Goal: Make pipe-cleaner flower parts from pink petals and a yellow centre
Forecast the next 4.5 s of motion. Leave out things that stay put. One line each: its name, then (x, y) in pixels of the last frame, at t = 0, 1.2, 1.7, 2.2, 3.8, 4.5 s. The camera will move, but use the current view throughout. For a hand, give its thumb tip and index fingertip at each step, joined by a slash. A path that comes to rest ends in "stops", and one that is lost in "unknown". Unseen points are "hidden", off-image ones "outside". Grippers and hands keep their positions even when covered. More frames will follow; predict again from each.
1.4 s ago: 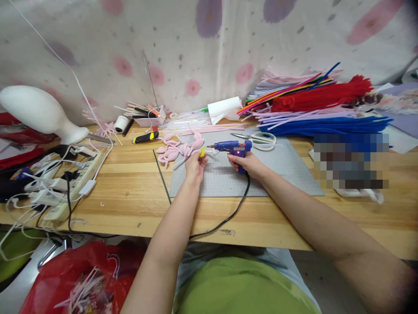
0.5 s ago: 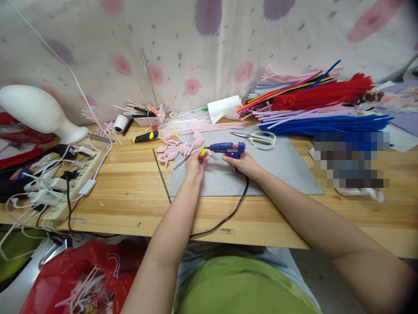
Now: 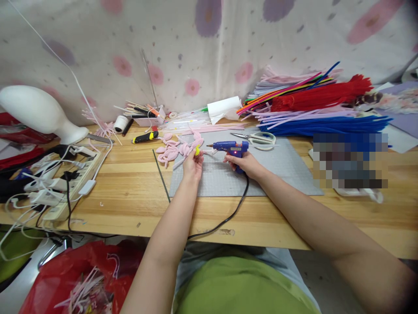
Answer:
blue hot glue gun: (235, 149) (144, 153) (155, 159) (165, 166) (144, 162) (144, 162)
yellow pipe-cleaner flower centre: (197, 152) (100, 97) (152, 123) (155, 106) (180, 134) (215, 154)
left hand: (196, 150)/(197, 150) (95, 97)/(97, 98) (148, 118)/(149, 122) (149, 102)/(153, 104) (180, 130)/(179, 134) (214, 151)/(214, 154)
right hand: (225, 156)/(225, 158) (144, 169)/(146, 156) unknown

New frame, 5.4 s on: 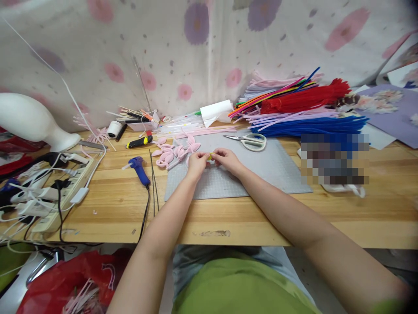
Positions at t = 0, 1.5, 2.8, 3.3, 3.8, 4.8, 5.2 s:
yellow pipe-cleaner flower centre: (211, 156) (211, 155) (199, 155) (209, 155) (214, 158) stops
left hand: (211, 152)/(210, 156) (209, 152)/(209, 154) (201, 150)/(199, 153) (208, 150)/(207, 154) (216, 152)/(214, 155) (212, 152)/(210, 152) (215, 151)/(212, 149)
right hand: (211, 154)/(213, 158) (212, 154)/(211, 157) (224, 150)/(225, 152) (325, 138)/(323, 147) (267, 140)/(267, 143) (213, 156)/(214, 159) (214, 154)/(216, 157)

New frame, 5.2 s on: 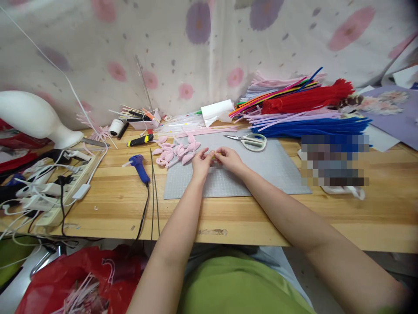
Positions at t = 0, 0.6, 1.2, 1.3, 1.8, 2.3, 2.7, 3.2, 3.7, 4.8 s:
right hand: (213, 154)/(215, 156) (211, 151)/(215, 155) (210, 155)/(214, 159) (211, 157)/(213, 161) (211, 159)/(213, 163) (213, 159)/(211, 160) (213, 158)/(212, 160) (213, 159)/(212, 161) (215, 151)/(214, 156) (336, 155)/(334, 163)

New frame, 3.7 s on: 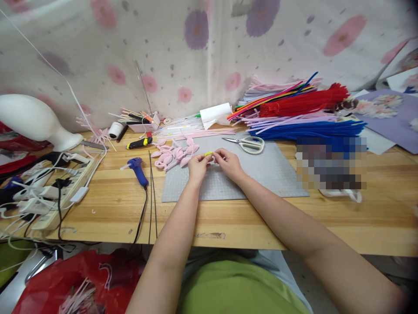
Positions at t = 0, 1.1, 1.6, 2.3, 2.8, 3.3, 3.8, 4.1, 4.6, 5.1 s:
yellow pipe-cleaner flower centre: (209, 154) (206, 154) (206, 154) (213, 156) (211, 161) (213, 157) (209, 159) (209, 158) (212, 158) (209, 167)
left hand: (213, 154)/(213, 155) (208, 154)/(209, 157) (209, 154)/(209, 157) (215, 157)/(215, 158) (216, 163)/(208, 152) (215, 156)/(213, 159) (210, 156)/(208, 159) (207, 154)/(206, 157) (212, 153)/(212, 155) (208, 163)/(208, 166)
right hand: (214, 154)/(212, 159) (333, 158)/(331, 166) (341, 166)/(340, 176) (240, 151)/(239, 150) (212, 159)/(214, 161) (214, 155)/(215, 157) (210, 157)/(211, 158) (208, 158)/(210, 159) (211, 157)/(213, 160) (212, 166)/(210, 168)

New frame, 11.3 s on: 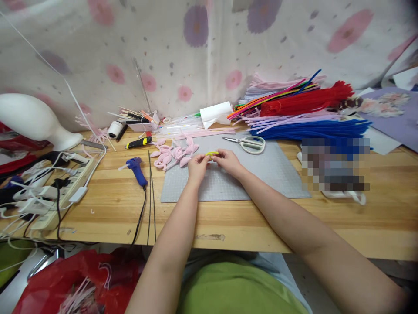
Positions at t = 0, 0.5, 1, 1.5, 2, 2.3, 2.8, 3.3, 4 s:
left hand: (211, 155)/(210, 156) (210, 157)/(210, 161) (217, 154)/(214, 157) (210, 156)/(208, 157) (214, 152)/(211, 154) (218, 148)/(217, 152) (214, 151)/(213, 154) (211, 155)/(209, 155) (212, 155)/(211, 156)
right hand: (210, 157)/(213, 159) (211, 159)/(213, 160) (217, 151)/(220, 155) (214, 157)/(216, 160) (215, 153)/(216, 156) (216, 151)/(219, 154) (214, 153)/(216, 156) stops

